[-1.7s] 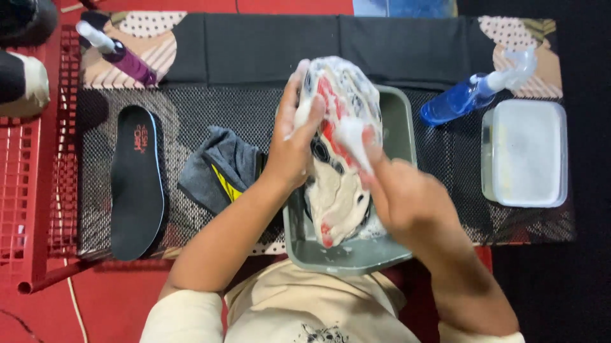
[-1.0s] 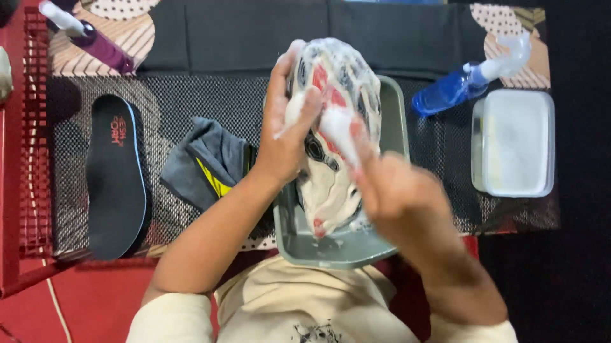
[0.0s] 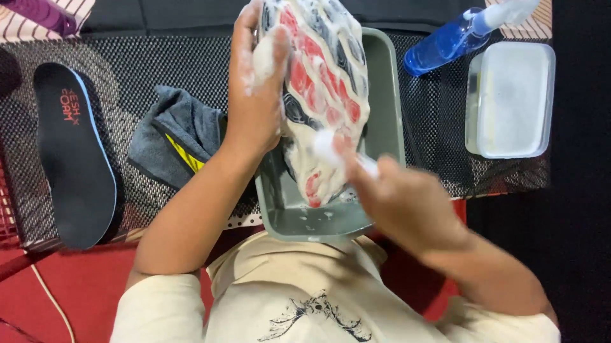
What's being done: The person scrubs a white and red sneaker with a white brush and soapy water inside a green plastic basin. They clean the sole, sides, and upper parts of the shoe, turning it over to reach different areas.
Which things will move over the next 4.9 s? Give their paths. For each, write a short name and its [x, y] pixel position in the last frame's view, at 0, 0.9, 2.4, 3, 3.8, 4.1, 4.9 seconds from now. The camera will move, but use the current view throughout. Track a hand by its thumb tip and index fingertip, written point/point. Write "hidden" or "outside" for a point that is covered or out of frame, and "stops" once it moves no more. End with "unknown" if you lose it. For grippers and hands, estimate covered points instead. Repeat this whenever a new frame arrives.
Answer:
soapy sneaker with red and white sole: [320, 95] [318, 99] [318, 116] [317, 124] [319, 121] [320, 119] [316, 127]
white scrub brush: [342, 154] [342, 148] [357, 142] [320, 228] [325, 181] [340, 157] [335, 192]
left hand: [281, 40]/[266, 4] [296, 51]/[266, 6] [342, 100]/[334, 37] [340, 119]/[337, 52] [341, 113]/[339, 50] [341, 112]/[340, 47] [313, 74]/[327, 24]
right hand: [363, 174]/[341, 135] [361, 153]/[336, 126] [376, 147]/[352, 127] [340, 234]/[304, 220] [341, 194]/[324, 174] [366, 163]/[337, 157] [354, 200]/[328, 181]

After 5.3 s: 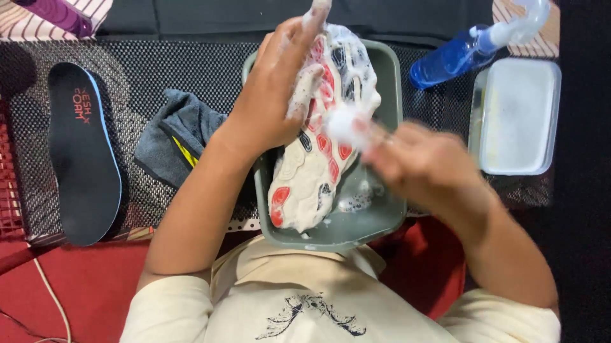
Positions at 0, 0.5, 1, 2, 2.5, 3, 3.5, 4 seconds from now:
soapy sneaker with red and white sole: [323, 131] [328, 129] [317, 93] [320, 139] [312, 138] [310, 140] stops
white scrub brush: [356, 132] [364, 104] [441, 165] [365, 166] [356, 188] [370, 153] [376, 136] [375, 132]
left hand: [310, 84]/[323, 9] [329, 95]/[295, 27] [306, 134]/[227, 11] [313, 189]/[294, 143] [296, 198]/[298, 171] [272, 209]/[282, 174] [268, 198]/[274, 166] [267, 200]/[273, 166]
right hand: [372, 140]/[360, 122] [380, 125]/[376, 90] [443, 195]/[449, 160] [369, 186]/[361, 186] [367, 212]/[357, 217] [382, 182]/[370, 166] [388, 168]/[393, 125] [389, 162]/[395, 116]

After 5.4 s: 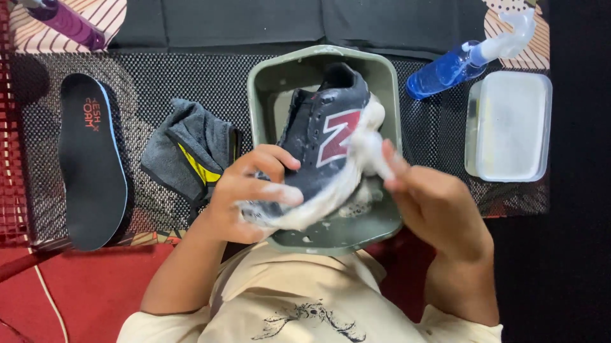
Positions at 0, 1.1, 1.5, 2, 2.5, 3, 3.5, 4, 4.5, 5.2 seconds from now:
soapy sneaker with red and white sole: [318, 154] [306, 157] [303, 151] [300, 161] [300, 142] [302, 140] [302, 137] [302, 136] [303, 135] [311, 144]
white scrub brush: [373, 155] [376, 168] [385, 132] [363, 142] [351, 131] [320, 193] [307, 196] [321, 153] [325, 149] [310, 200]
left hand: [275, 236]/[295, 201] [282, 216]/[268, 194] [278, 210]/[256, 170] [251, 201]/[252, 150] [238, 184]/[236, 132] [241, 183]/[235, 135] [241, 181]/[234, 131] [246, 182]/[237, 132] [245, 175]/[234, 123] [270, 197]/[254, 125]
right hand: [386, 184]/[382, 175] [393, 199]/[383, 156] [397, 162]/[397, 120] [372, 174]/[375, 131] [364, 161]/[365, 117] [343, 209]/[332, 174] [327, 224]/[312, 186] [340, 189]/[323, 155] [341, 180]/[334, 145] [334, 226]/[313, 191]

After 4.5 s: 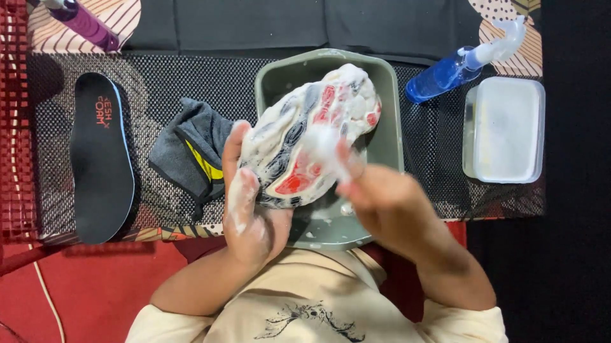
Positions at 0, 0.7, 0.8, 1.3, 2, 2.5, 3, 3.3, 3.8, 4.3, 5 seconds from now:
white scrub brush: [329, 152] [314, 201] [333, 185] [333, 182] [368, 110] [369, 122] [370, 103] [339, 137] [364, 98] [351, 103] [311, 181]
left hand: [253, 174]/[243, 125] [276, 197]/[262, 128] [269, 199]/[265, 130] [258, 200]/[251, 137] [258, 186]/[257, 135] [255, 183]/[255, 135] [260, 181]/[259, 134] [252, 178]/[250, 136] [257, 182]/[256, 141] [251, 183]/[249, 143] [245, 183]/[250, 149]
right hand: [344, 182]/[338, 148] [337, 227]/[317, 191] [348, 215]/[337, 178] [354, 206]/[338, 177] [385, 136]/[379, 99] [386, 148]/[384, 112] [382, 135]/[384, 95] [355, 167]/[347, 136] [374, 128]/[368, 95] [356, 133]/[360, 124] [330, 198]/[318, 183]

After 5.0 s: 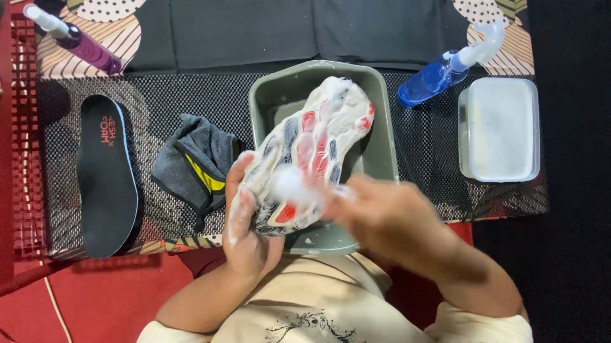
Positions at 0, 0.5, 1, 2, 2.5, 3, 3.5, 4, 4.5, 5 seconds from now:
soapy sneaker with red and white sole: [307, 156] [309, 159] [314, 158] [302, 149] [303, 148] [314, 156] [312, 167] [310, 168] [300, 164] [322, 149]
white scrub brush: [307, 190] [331, 143] [356, 138] [354, 150] [338, 193] [337, 147] [365, 147] [365, 145] [357, 118] [350, 176]
left hand: [243, 194]/[248, 160] [251, 194]/[259, 160] [252, 193]/[260, 159] [234, 179]/[241, 141] [227, 175]/[235, 138] [276, 204]/[267, 148] [304, 231]/[287, 184] [297, 230]/[290, 191] [278, 230]/[275, 164] [274, 174]/[281, 127]
right hand: [327, 206]/[315, 191] [348, 169]/[346, 154] [374, 164]/[364, 135] [357, 177]/[360, 164] [352, 218]/[336, 187] [356, 168]/[350, 131] [382, 178]/[372, 136] [384, 172]/[372, 131] [372, 145]/[371, 104] [370, 196]/[363, 161]

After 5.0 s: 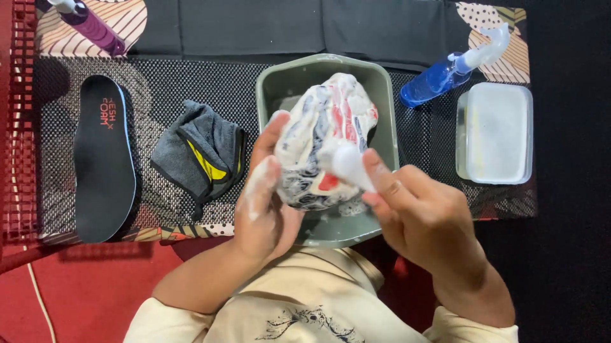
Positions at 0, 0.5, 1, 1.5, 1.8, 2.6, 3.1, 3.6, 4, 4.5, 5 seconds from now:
soapy sneaker with red and white sole: [327, 141] [323, 138] [308, 138] [306, 143] [314, 163] [318, 166] [311, 163] [312, 161] [315, 161] [312, 158] [308, 161]
white scrub brush: [353, 170] [366, 203] [372, 137] [353, 121] [390, 129] [378, 130] [376, 139] [364, 129] [366, 116] [371, 103] [366, 104]
left hand: [277, 164]/[286, 118] [310, 189]/[285, 110] [264, 182]/[254, 113] [260, 186]/[251, 130] [310, 231]/[278, 174] [318, 236]/[316, 198] [304, 230]/[306, 193] [301, 231]/[306, 192] [299, 233]/[306, 193] [297, 237]/[304, 198] [292, 232]/[292, 190]
right hand: [372, 190]/[367, 155] [377, 205]/[367, 188] [387, 160]/[386, 121] [372, 150]/[367, 108] [403, 164]/[404, 132] [394, 151]/[389, 128] [401, 162]/[391, 136] [386, 157]/[378, 126] [385, 139]/[380, 110] [389, 124]/[387, 98] [384, 130]/[381, 102]

